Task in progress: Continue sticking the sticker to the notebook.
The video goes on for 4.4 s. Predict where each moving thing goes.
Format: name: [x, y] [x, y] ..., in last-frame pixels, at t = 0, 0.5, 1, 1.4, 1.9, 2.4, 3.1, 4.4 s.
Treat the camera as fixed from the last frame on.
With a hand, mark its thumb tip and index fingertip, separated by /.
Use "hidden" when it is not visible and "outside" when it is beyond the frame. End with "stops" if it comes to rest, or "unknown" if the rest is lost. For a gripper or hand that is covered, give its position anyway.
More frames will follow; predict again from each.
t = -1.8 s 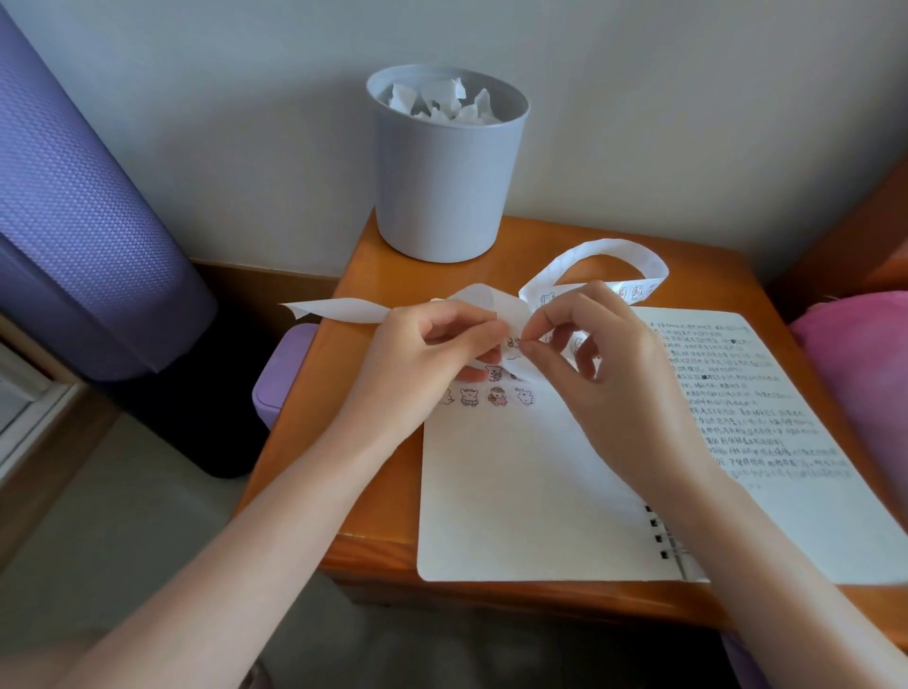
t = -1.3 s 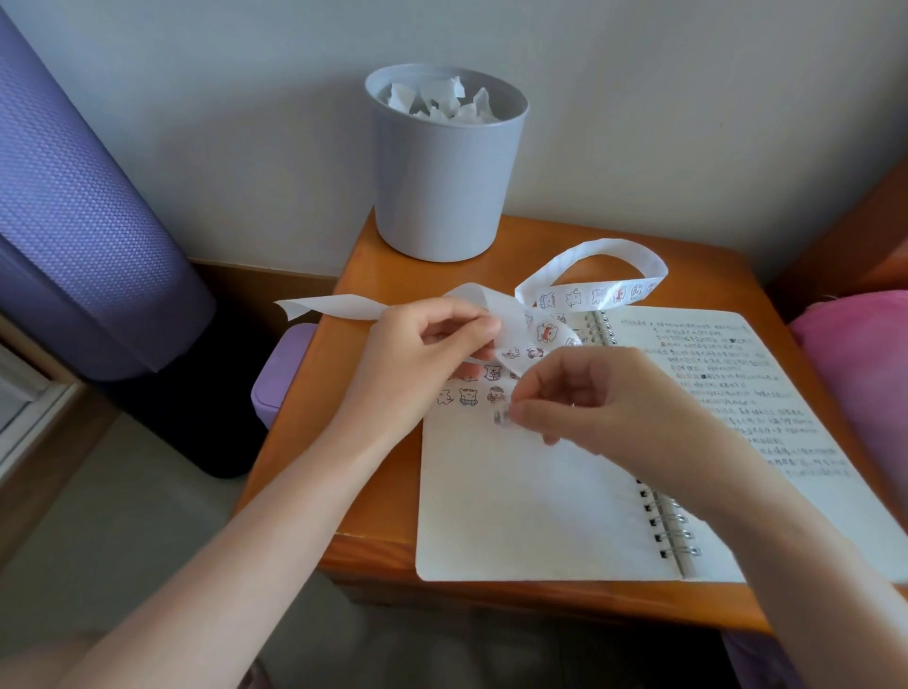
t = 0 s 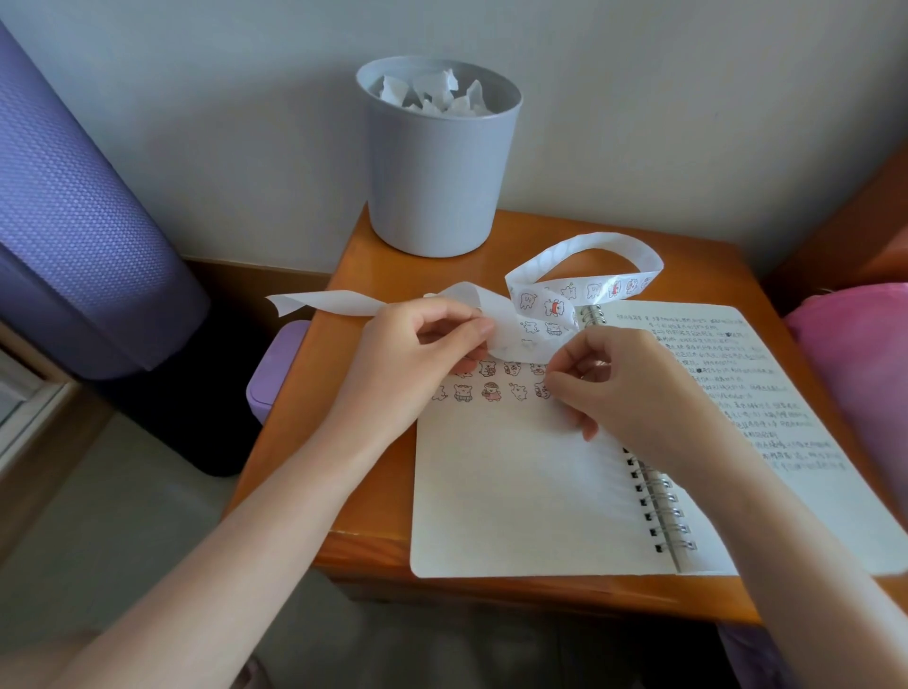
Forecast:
long white sticker strip: [502, 318] [503, 317] [504, 313] [513, 301] [511, 299] [512, 297] [512, 302] [507, 319]
small round cartoon animal sticker: hidden hidden hidden hidden hidden [518, 326] [521, 337] [572, 389]
left hand: [484, 320]/[496, 328] [485, 322]/[497, 328] [488, 314]/[498, 320] [494, 298]/[504, 304] [493, 296]/[507, 304] [508, 315]/[514, 314] [512, 322]/[518, 318] [489, 317]/[499, 321]
right hand: [551, 378]/[550, 384] [540, 376]/[550, 360] [549, 361]/[553, 357] [529, 327]/[533, 319] [523, 325]/[532, 325] [530, 322]/[537, 304] [528, 331]/[527, 329] [568, 374]/[578, 384]

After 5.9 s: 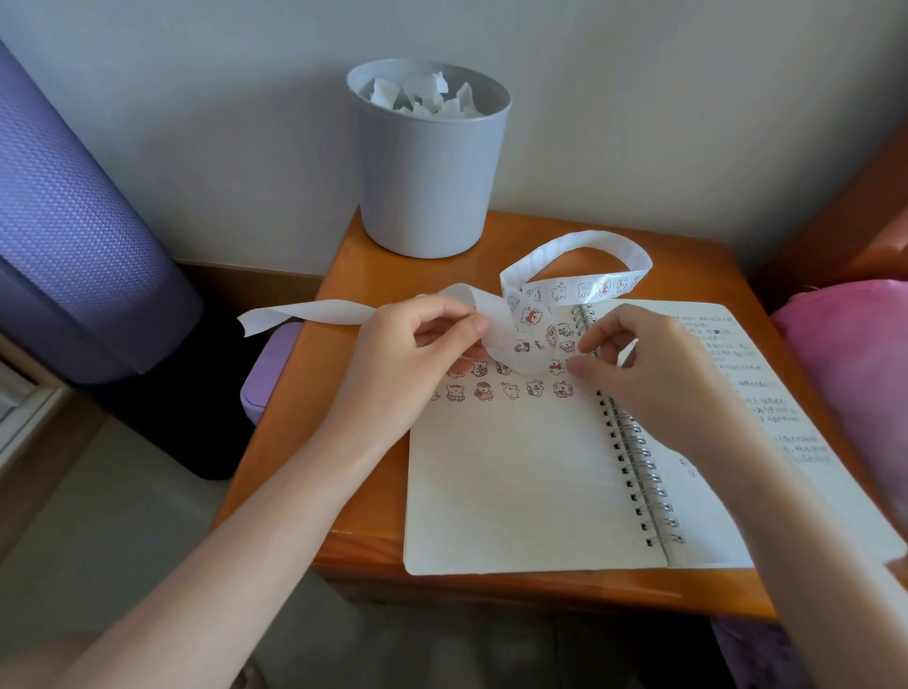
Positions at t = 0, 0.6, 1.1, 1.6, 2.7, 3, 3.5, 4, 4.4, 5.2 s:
long white sticker strip: [499, 318] [507, 296] [514, 292] [505, 298] [501, 304] [500, 307] [493, 310] [489, 310] [478, 307] [480, 309]
small dark red cartoon sticker: hidden hidden hidden [513, 328] [513, 343] [567, 323] [586, 383] [523, 392] [437, 414] [427, 417]
left hand: [480, 319]/[490, 323] [493, 299]/[504, 302] [507, 316]/[514, 320] [500, 315]/[508, 316] [493, 310]/[501, 314] [485, 313]/[496, 320] [486, 318]/[493, 324] [479, 315]/[489, 321] [464, 311]/[474, 317] [461, 311]/[474, 320]
right hand: [565, 354]/[577, 351] [522, 321]/[530, 306] [522, 315]/[536, 303] [523, 324]/[524, 315] [515, 335]/[520, 334] [565, 315]/[576, 317] [578, 363]/[592, 373] [517, 374]/[521, 384] [439, 398]/[439, 413] [433, 400]/[430, 413]

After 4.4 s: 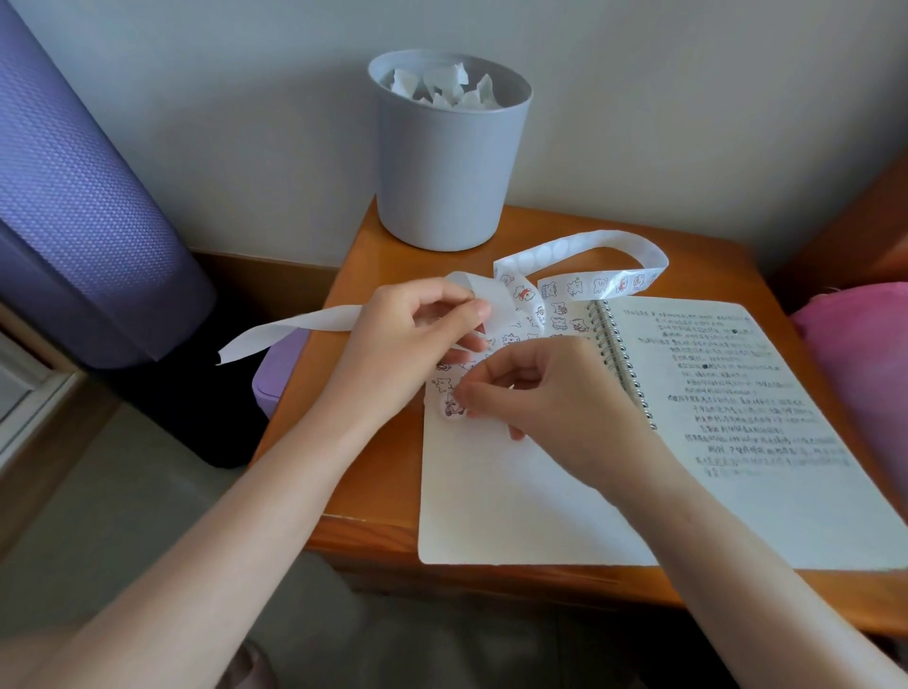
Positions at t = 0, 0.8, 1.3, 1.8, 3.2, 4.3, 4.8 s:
long white sticker strip: [495, 300] [497, 302] [497, 302] [497, 303] [503, 290] [509, 282] [508, 289]
left hand: [481, 303]/[491, 310] [478, 304]/[490, 313] [480, 303]/[489, 310] [481, 304]/[491, 311] [489, 280]/[501, 284] [515, 304]/[517, 294] [517, 310]/[523, 297]
right hand: [455, 390]/[455, 404] [449, 392]/[446, 404] [444, 391]/[444, 403] [439, 398]/[449, 404] [509, 316]/[520, 300] [525, 303]/[525, 293] [523, 310]/[523, 300]

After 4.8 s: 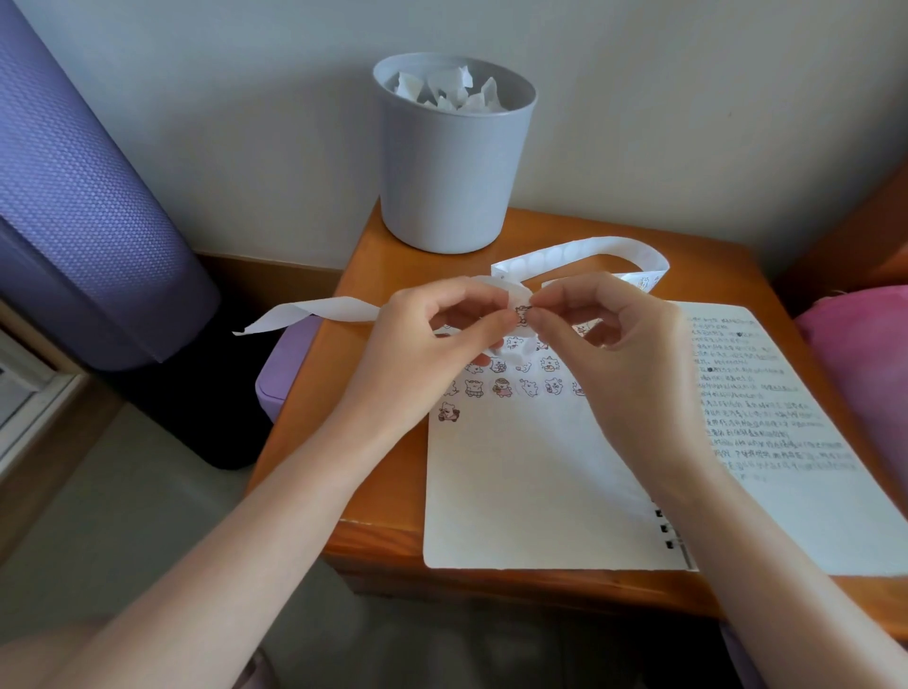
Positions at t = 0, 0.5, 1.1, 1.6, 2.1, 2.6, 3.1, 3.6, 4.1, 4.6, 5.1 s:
small square cartoon bear sticker: [522, 315] [516, 327] [476, 409] stops
left hand: [522, 313]/[529, 300] [506, 304]/[519, 313] [490, 303]/[503, 319] [490, 306]/[504, 324] [490, 306]/[501, 323] [489, 307]/[502, 324] [489, 306]/[503, 320] [486, 280]/[498, 281] [511, 299]/[518, 301] [519, 310]/[522, 297] [524, 312]/[529, 296]
right hand: [528, 313]/[529, 303] [525, 322]/[527, 320] [474, 398]/[480, 403] [478, 396]/[480, 405] [479, 398]/[481, 407] [475, 399]/[481, 404] [473, 390]/[493, 381] [511, 329]/[523, 317] [532, 303]/[534, 308] [535, 305]/[545, 295] [532, 312]/[532, 302]

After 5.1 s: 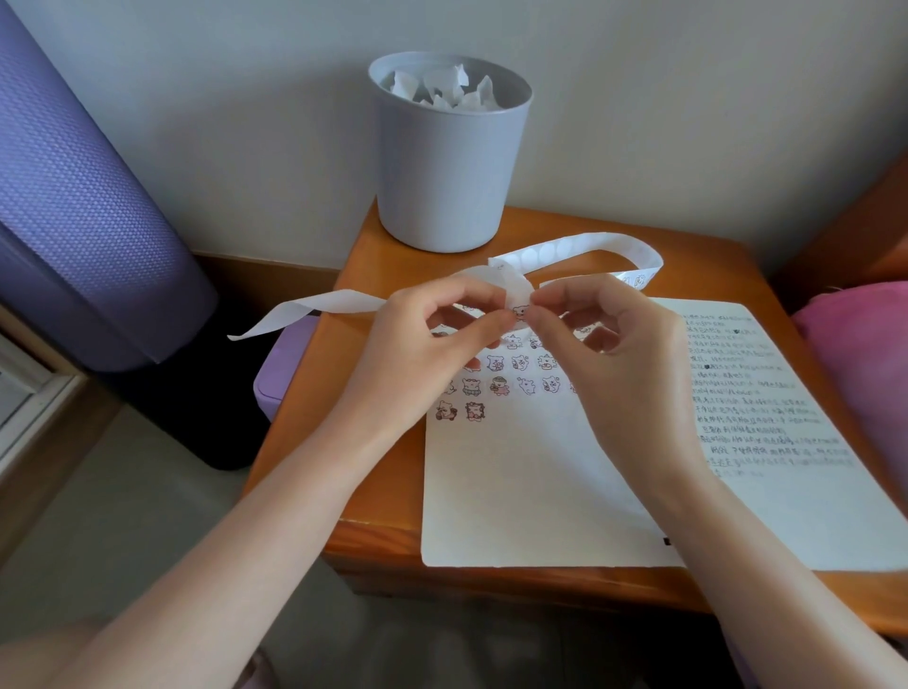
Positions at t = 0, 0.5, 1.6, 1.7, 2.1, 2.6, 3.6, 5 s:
long white sticker strip: [512, 286] [513, 290] [507, 309] [506, 310] [507, 310] [507, 311] [510, 301] [516, 296]
small pink cartoon animal sticker: [521, 311] [519, 319] [509, 401] [508, 406] [503, 410] stops
left hand: [521, 310]/[525, 295] [520, 317]/[528, 300] [489, 304]/[500, 315] [489, 304]/[500, 315] [490, 305]/[502, 315] [490, 307]/[501, 319] [492, 290]/[506, 296] [519, 310]/[527, 307]
right hand: [529, 310]/[528, 300] [525, 315]/[528, 308] [504, 386]/[511, 397] [504, 389]/[512, 398] [500, 394]/[507, 405] [498, 398]/[506, 406] [521, 335]/[536, 320] [526, 316]/[530, 305]

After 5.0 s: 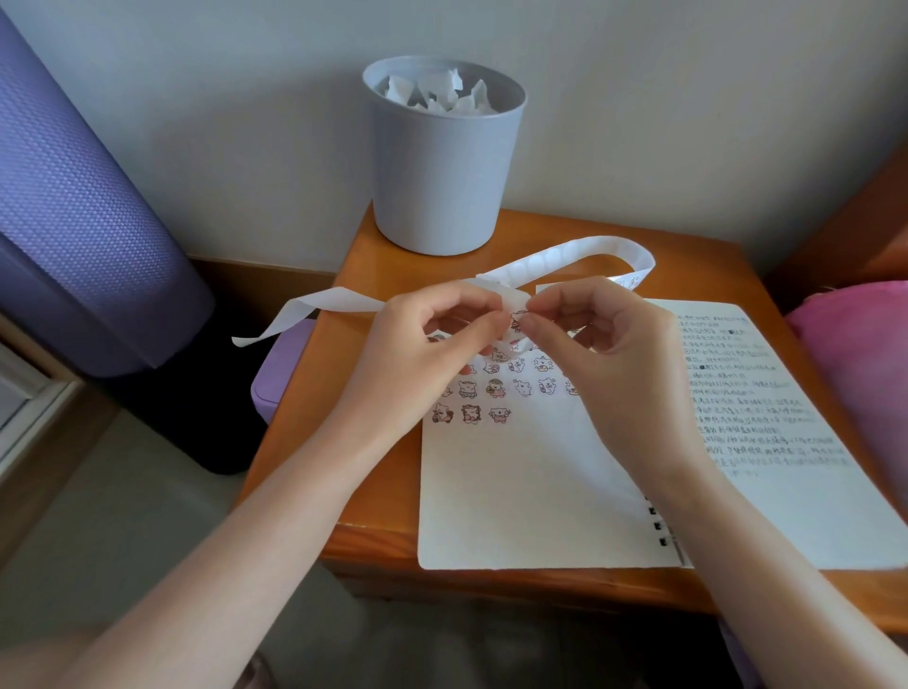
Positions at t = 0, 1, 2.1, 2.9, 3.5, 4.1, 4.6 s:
small red-outlined cartoon sticker: [516, 322] [510, 337] [529, 412] stops
left hand: [514, 312]/[522, 309] [499, 309]/[508, 321] [492, 311]/[504, 321] [495, 312]/[506, 327] [494, 312]/[505, 325] [491, 297]/[503, 309] [489, 300]/[493, 306]
right hand: [521, 319]/[525, 307] [516, 334]/[522, 329] [518, 395]/[528, 403] [515, 401]/[527, 404] [522, 390]/[542, 379] [548, 299]/[549, 306] [527, 321]/[545, 295]

